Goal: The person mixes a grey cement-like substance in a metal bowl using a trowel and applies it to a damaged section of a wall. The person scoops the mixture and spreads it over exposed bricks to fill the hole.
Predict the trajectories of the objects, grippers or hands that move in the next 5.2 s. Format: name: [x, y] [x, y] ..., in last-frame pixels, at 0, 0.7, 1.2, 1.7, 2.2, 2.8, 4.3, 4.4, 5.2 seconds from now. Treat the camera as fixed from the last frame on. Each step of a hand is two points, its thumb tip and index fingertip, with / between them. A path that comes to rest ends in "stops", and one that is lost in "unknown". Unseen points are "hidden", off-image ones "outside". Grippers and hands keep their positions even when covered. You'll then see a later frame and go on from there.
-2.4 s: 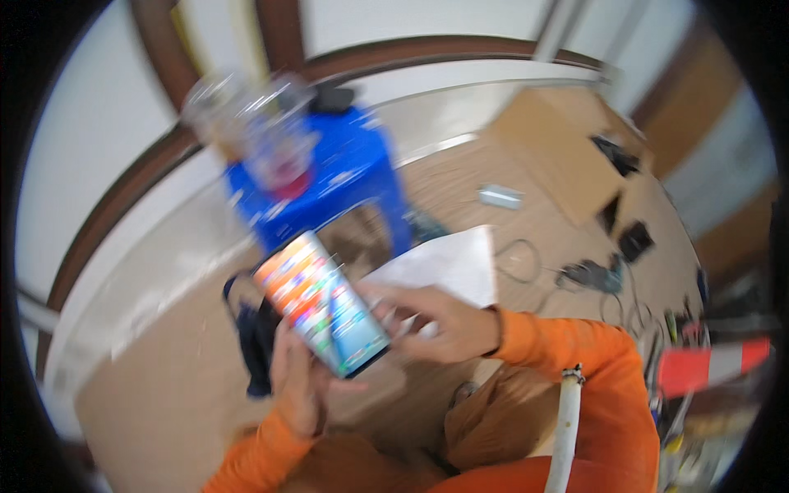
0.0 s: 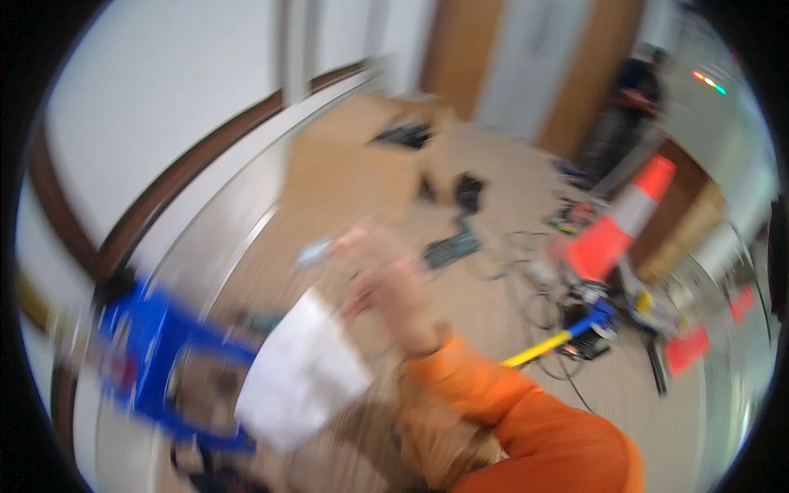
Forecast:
black smartphone: hidden outside [226, 490] hidden hidden hidden hidden hidden hidden
small dark blue shoulder bag: [224, 478] [224, 478] [224, 478] outside outside [189, 458] [166, 458] stops
white cigarette: hidden hidden hidden [465, 218] [443, 229] [417, 241] [601, 401] [607, 403] [622, 419]
right hand: [383, 263]/[357, 227] [492, 260]/[459, 213] [479, 266]/[452, 217] [482, 265]/[454, 216] [489, 255]/[465, 208] [423, 274]/[403, 229] [611, 416]/[600, 415] [616, 416]/[605, 414] unknown

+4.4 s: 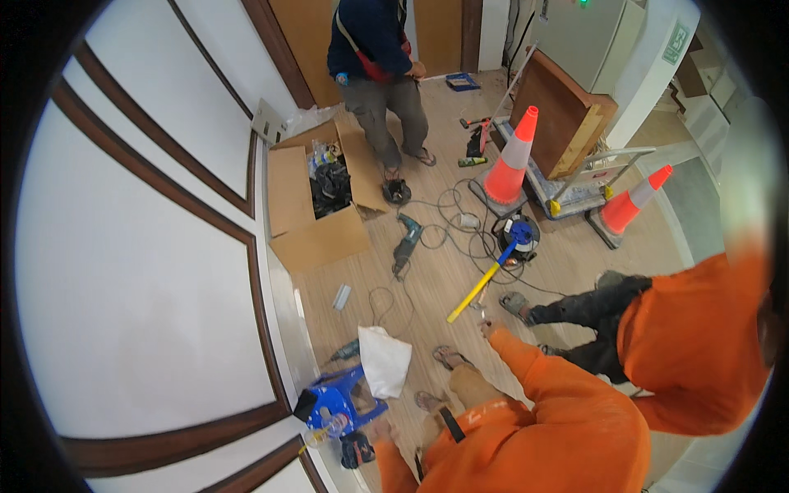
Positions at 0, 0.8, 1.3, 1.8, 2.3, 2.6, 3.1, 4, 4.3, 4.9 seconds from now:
white cigarette: [483, 316] [474, 336] [467, 351] [423, 365] [436, 341] [443, 330] [416, 298] [391, 200] [434, 138] [445, 123]
metal bucket of cement: hidden [553, 281] [553, 281] [553, 281] [553, 281] [553, 281] [536, 259] [510, 222] [505, 210] [519, 178]
left hand: [382, 422]/[379, 418] [398, 440]/[396, 438] [427, 370]/[429, 368] [422, 362]/[426, 358] [435, 341]/[439, 340] [447, 333]/[450, 331] [421, 307]/[416, 301] [388, 218]/[395, 204] [430, 149]/[436, 142] [449, 130]/[451, 131]
right hand: [480, 327]/[476, 327] [522, 417]/[524, 415] [468, 359]/[470, 352] [431, 368]/[431, 359] [449, 353]/[451, 358] [463, 338]/[462, 343] [535, 256]/[533, 252] [548, 224]/[548, 236] [533, 224]/[528, 230] [538, 206]/[535, 208]

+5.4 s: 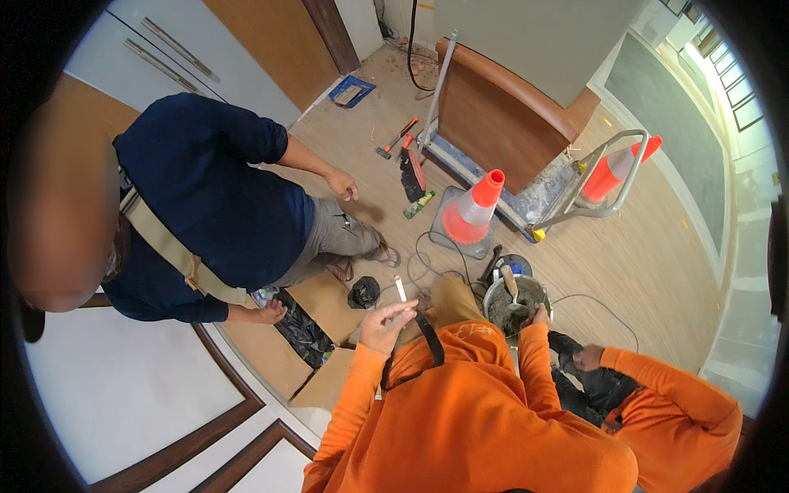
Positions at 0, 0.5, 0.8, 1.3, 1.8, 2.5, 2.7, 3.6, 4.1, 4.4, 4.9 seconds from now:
white cigarette: [402, 291] [393, 199] [373, 186] hidden hidden outside [294, 2] [247, 82] stops
metal bucket of cement: [515, 307] [491, 287] [493, 278] hidden hidden [385, 172] [372, 171] [334, 170] [347, 174] [358, 178] [365, 178]
left hand: [410, 311]/[413, 302] [399, 207]/[403, 200] [379, 185]/[381, 184] [359, 169]/[358, 171] [328, 162]/[328, 167] outside outside [296, 60]/[304, 61] [254, 102]/[256, 105] [241, 126]/[239, 132] [267, 126]/[266, 128]
right hand: [538, 302]/[532, 308] [514, 294]/[510, 301] [507, 272]/[500, 277] [491, 211]/[483, 217] [456, 153]/[448, 159] [394, 152]/[387, 158] [382, 160]/[376, 166] [336, 158]/[335, 161] [345, 159]/[338, 160] [354, 159]/[349, 163] [360, 156]/[357, 162]

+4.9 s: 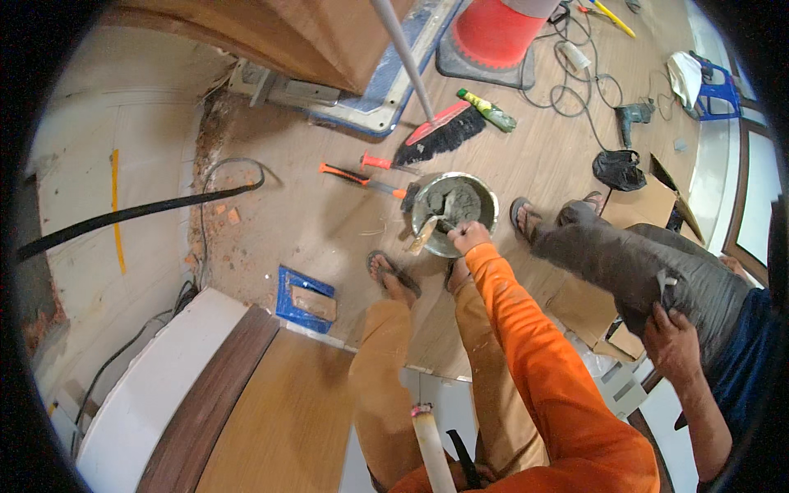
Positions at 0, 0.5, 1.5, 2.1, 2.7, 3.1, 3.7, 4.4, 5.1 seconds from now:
green bottle with yellow label: [488, 110] [479, 102] [489, 193] [478, 220] [499, 253] [505, 279] [517, 263] [515, 255] [516, 253]
green bottle cap: [462, 92] [452, 91] [483, 203] [471, 249] [501, 223] [511, 272] [501, 278] [498, 270] [471, 251]
left hand: [454, 417]/[455, 414] [350, 209]/[347, 207] [489, 205]/[502, 171] [474, 243]/[487, 214] [525, 264]/[518, 241] [522, 293]/[536, 273] [522, 269]/[514, 252] [506, 254]/[510, 240] [471, 246]/[464, 241]
right hand: [447, 232]/[455, 233] [486, 118]/[494, 110] [496, 208]/[478, 171] [478, 232]/[465, 195] [482, 249]/[502, 233] [496, 284]/[501, 251] [503, 268]/[524, 245] [504, 264]/[520, 240] [518, 262]/[526, 242]

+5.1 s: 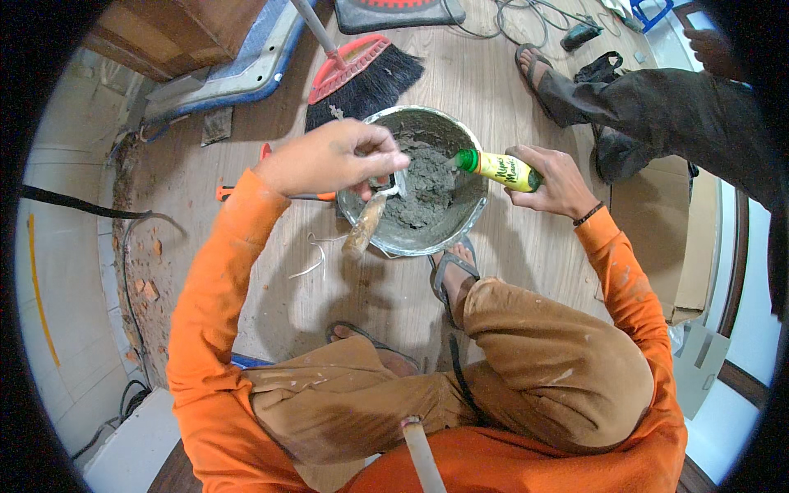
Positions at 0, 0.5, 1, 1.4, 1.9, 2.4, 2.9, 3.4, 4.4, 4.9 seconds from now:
green bottle with yellow label: [503, 170] [499, 175] [498, 180] [513, 166] [496, 136] [457, 129] [491, 160] [497, 154] [444, 128] [504, 80]
green bottle cap: [388, 135] [360, 151] [379, 129] [401, 104] [484, 64] [374, 50] [659, 184] [742, 147] [419, 16] [515, 51]
left hand: [406, 162]/[395, 170] [369, 159]/[365, 160] [354, 156]/[350, 155] [410, 124]/[414, 109] [466, 109]/[469, 65] [423, 112]/[406, 75] [493, 157]/[523, 113] [517, 126]/[530, 14] [483, 28]/outside [370, 175]/[365, 129]
right hand: [515, 194]/[511, 156] [516, 196]/[510, 158] [519, 203]/[507, 160] [500, 198]/[504, 153] [469, 170]/[488, 121] [453, 168]/[463, 113] [477, 207]/[467, 160] [474, 212]/[456, 144] [421, 171]/[419, 105] [486, 85]/[495, 73]

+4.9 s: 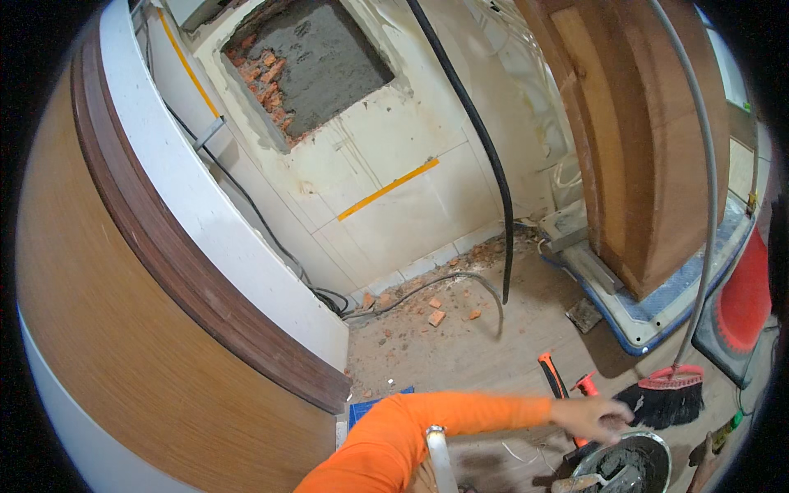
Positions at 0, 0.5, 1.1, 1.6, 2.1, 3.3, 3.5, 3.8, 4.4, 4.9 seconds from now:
metal bucket of cement: [625, 466] [625, 466] [611, 492] [618, 479] [615, 479] [606, 490] outside [618, 477] [601, 490] [600, 491]
wooden-handled trowel: [588, 481] [596, 480] [590, 483] [610, 477] [643, 458] outside outside [653, 476] outside [612, 481]
left hand: [610, 445]/[634, 417] outside/[571, 482] [625, 467]/[648, 438] [582, 445]/[588, 436] [576, 463]/[589, 441] [588, 458]/[604, 442] [590, 461]/[608, 443] [591, 453]/[604, 435] [606, 449]/[622, 440] [605, 447]/[620, 438]
right hand: [707, 438]/[720, 430] [713, 440]/[722, 442] [660, 490]/[672, 480] [576, 487]/[590, 471] [664, 430]/[662, 442] [658, 489]/outside [645, 472]/[636, 485] [685, 460]/[672, 472] outside [616, 473]/[614, 482]

